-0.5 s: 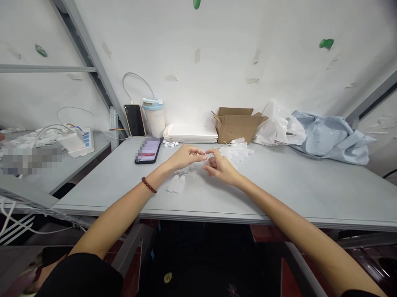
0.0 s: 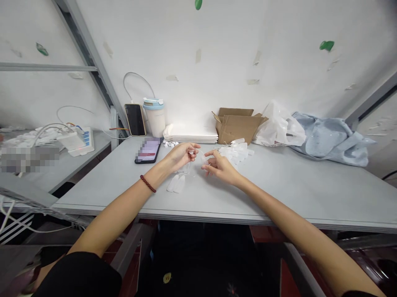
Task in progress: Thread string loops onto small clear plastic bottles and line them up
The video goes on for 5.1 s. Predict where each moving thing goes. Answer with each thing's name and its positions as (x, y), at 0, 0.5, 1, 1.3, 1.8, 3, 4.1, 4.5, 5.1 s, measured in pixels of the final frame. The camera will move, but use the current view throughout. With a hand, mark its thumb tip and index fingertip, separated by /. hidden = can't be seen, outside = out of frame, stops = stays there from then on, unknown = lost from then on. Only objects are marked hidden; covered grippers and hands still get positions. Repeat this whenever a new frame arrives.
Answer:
small clear plastic bottle: (206, 165) (204, 168) (205, 165) (204, 161) (205, 162) (206, 157) (204, 158) (205, 159) (208, 157)
left hand: (196, 151)/(200, 147) (203, 150)/(203, 143) (209, 150)/(201, 133) (208, 149)/(200, 132) (209, 152)/(200, 132) (206, 146)/(206, 148) (205, 155)/(206, 156) (206, 152)/(203, 154) (207, 151)/(204, 156)
right hand: (203, 166)/(204, 158) (203, 166)/(205, 160) (203, 166)/(205, 159) (205, 162)/(206, 157) (205, 161)/(204, 158) (208, 160)/(202, 146) (208, 160)/(204, 152) stops

